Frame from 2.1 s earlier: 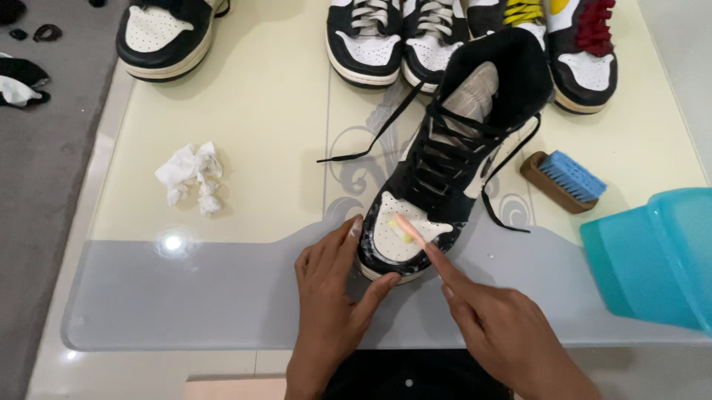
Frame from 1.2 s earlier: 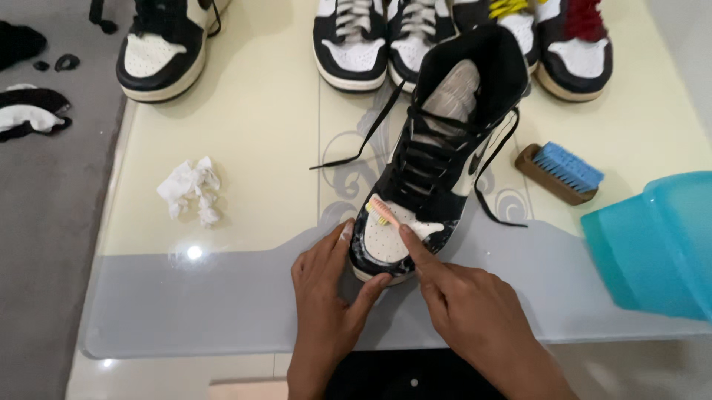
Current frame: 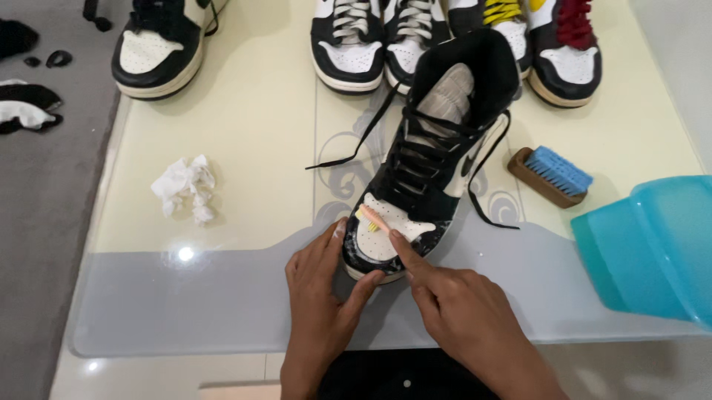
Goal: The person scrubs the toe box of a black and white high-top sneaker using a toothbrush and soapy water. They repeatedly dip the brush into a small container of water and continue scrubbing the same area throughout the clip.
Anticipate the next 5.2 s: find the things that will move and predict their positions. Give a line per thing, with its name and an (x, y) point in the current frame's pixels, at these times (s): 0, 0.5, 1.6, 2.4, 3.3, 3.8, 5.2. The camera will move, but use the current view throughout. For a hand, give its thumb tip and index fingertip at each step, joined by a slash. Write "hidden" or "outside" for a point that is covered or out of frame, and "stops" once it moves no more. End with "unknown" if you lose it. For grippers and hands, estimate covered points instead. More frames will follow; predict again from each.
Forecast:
peach toothbrush: (382, 224) (389, 238) (391, 258) (376, 252) (394, 253) (392, 247) (397, 238)
right hand: (418, 284)/(393, 229) (423, 294)/(398, 244) (432, 312)/(403, 261) (417, 304)/(387, 253) (432, 305)/(407, 255) (424, 300)/(403, 250) (430, 292)/(409, 243)

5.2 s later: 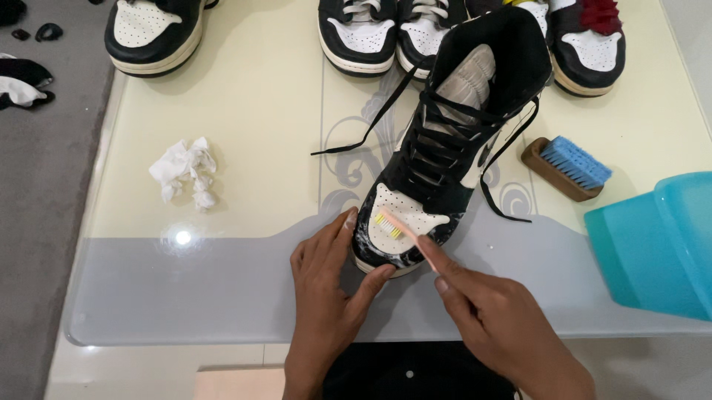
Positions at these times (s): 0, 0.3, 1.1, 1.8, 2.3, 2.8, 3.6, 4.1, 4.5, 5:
peach toothbrush: (408, 231) (407, 229) (393, 244) (419, 233) (417, 235) (404, 250) (404, 250) (397, 254) (400, 250) (402, 243)
right hand: (442, 288)/(421, 237) (444, 289)/(421, 235) (427, 293)/(404, 246) (445, 278)/(431, 227) (442, 282)/(427, 231) (433, 297)/(411, 249) (429, 298)/(411, 247) (425, 304)/(407, 254) (430, 296)/(410, 248) (433, 289)/(412, 242)

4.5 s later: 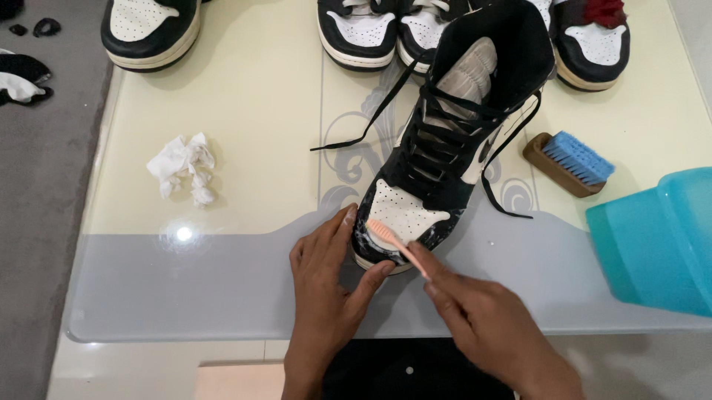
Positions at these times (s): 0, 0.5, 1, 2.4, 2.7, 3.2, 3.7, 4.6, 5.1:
peach toothbrush: (400, 247) (402, 239) (395, 242) (399, 229) (395, 230) (395, 228) (396, 228) (391, 226) (405, 221)
right hand: (431, 293)/(411, 244) (434, 286)/(413, 239) (425, 292)/(404, 240) (427, 279)/(411, 228) (424, 277)/(406, 226) (422, 274)/(407, 222) (426, 276)/(409, 226) (422, 273)/(403, 223) (436, 268)/(417, 216)

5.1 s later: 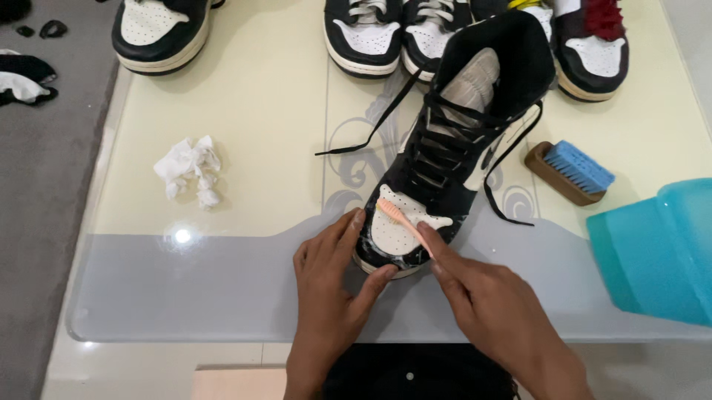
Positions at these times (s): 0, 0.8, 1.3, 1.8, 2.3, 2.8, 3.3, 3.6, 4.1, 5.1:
peach toothbrush: (408, 226) (410, 252) (421, 237) (416, 248) (412, 258) (403, 260) (402, 257) (421, 239) (406, 251) (405, 259)
right hand: (438, 273)/(420, 221) (433, 303)/(419, 248) (446, 285)/(434, 235) (445, 296)/(429, 246) (437, 299)/(422, 256) (430, 307)/(414, 259) (426, 305)/(410, 254) (438, 287)/(431, 235) (429, 301)/(413, 249) (424, 299)/(410, 258)

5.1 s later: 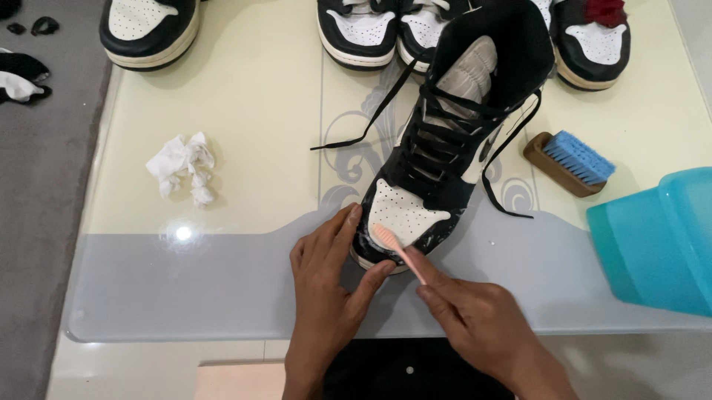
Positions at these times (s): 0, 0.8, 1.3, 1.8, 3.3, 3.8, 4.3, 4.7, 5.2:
peach toothbrush: (403, 254) (412, 246) (416, 234) (409, 249) (422, 234) (412, 245) (414, 243) stops
left hand: (389, 261)/(359, 210) (388, 263)/(360, 211) (389, 263)/(361, 210) (388, 263)/(360, 210) (394, 266)/(377, 223) stops
right hand: (423, 295)/(408, 253) (438, 286)/(419, 249) (438, 272)/(426, 241) (440, 279)/(420, 252) (439, 274)/(435, 241) (434, 281)/(425, 248) (434, 278)/(426, 245) stops

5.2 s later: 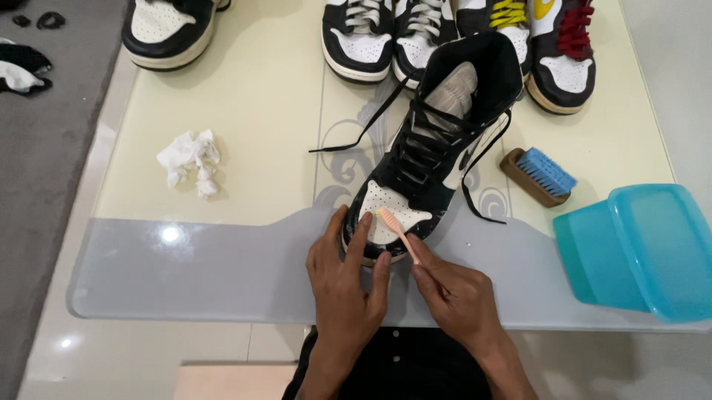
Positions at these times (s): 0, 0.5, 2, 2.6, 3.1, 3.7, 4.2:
peach toothbrush: (403, 237) (411, 234) (424, 231) (421, 229) (404, 239) (401, 244) (437, 235)
right hand: (419, 270)/(414, 239) (422, 271)/(422, 238) (452, 273)/(438, 237) (446, 261)/(434, 232) (442, 269)/(421, 243) (432, 270)/(418, 243) (466, 265)/(453, 235)

